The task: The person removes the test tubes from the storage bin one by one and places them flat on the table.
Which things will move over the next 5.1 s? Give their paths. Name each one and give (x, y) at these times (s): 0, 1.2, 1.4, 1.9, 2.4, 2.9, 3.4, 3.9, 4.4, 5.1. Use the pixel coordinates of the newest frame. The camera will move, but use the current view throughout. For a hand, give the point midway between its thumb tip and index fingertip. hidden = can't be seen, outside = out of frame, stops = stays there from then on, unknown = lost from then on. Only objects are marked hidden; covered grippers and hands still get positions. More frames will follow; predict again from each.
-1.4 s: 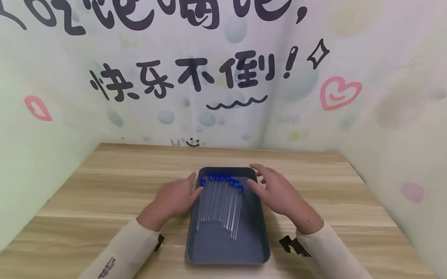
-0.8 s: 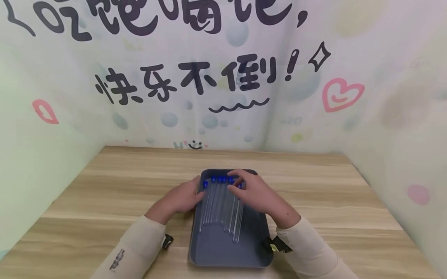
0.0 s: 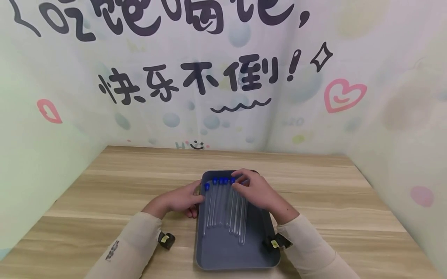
clear test tube with blue cap: (244, 217) (242, 218) (242, 219) (241, 218) (243, 218) (241, 219) (236, 212) (241, 203) (245, 196) (247, 188)
right hand: (230, 180) (235, 178) (236, 178) (236, 182) (234, 186) (233, 186) (234, 181) (237, 175) (239, 171) (244, 165)

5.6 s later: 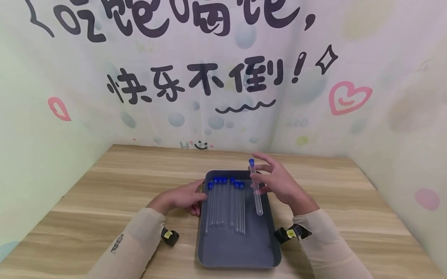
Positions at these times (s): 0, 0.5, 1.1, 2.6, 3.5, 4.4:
clear test tube with blue cap: (256, 188) (267, 190) (275, 194) (276, 210) (272, 211) (272, 211)
right hand: (251, 164) (260, 169) (268, 177) (265, 196) (266, 191) (267, 181)

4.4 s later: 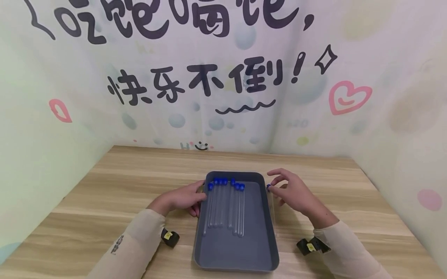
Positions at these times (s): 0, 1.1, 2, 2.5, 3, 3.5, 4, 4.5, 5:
clear test tube with blue cap: (242, 211) (242, 211) (242, 211) (239, 210) (238, 210) (237, 208) (236, 207) (237, 203) (246, 190)
right hand: (267, 181) (239, 173) (234, 178) (234, 181) (234, 182) (234, 183) (233, 182) (233, 180) (243, 165)

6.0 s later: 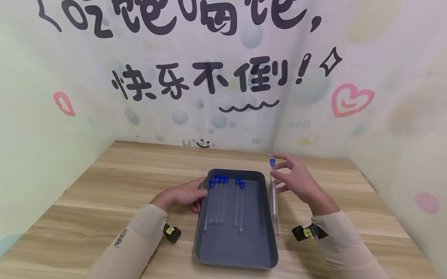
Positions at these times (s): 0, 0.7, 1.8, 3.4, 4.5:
clear test tube with blue cap: (274, 188) (280, 196) (282, 205) stops
right hand: (271, 164) (275, 173) (276, 183) (276, 181) (264, 175)

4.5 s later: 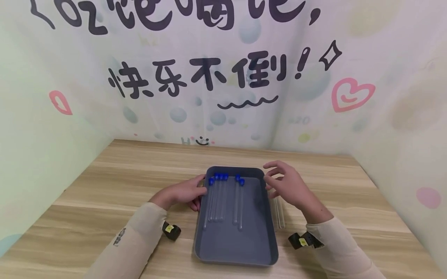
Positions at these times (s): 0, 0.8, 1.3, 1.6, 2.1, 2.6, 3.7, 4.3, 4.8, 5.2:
right hand: (263, 172) (247, 163) (236, 162) (232, 166) (235, 172) (239, 173) (235, 178) (233, 180) stops

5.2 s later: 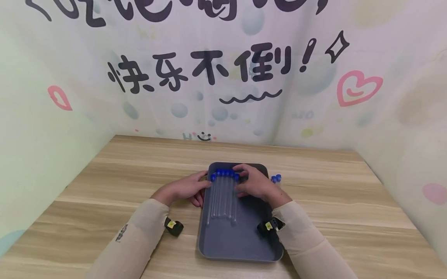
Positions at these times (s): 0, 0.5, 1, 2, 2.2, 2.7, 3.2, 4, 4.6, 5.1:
clear test tube with blue cap: (235, 201) (235, 201) (236, 201) (236, 201) (237, 201) (237, 200) (237, 198) (240, 188) (244, 181) (247, 179)
right hand: (233, 178) (233, 178) (233, 178) (233, 179) (233, 180) (234, 180) (234, 177) (240, 168) (243, 161) (245, 158)

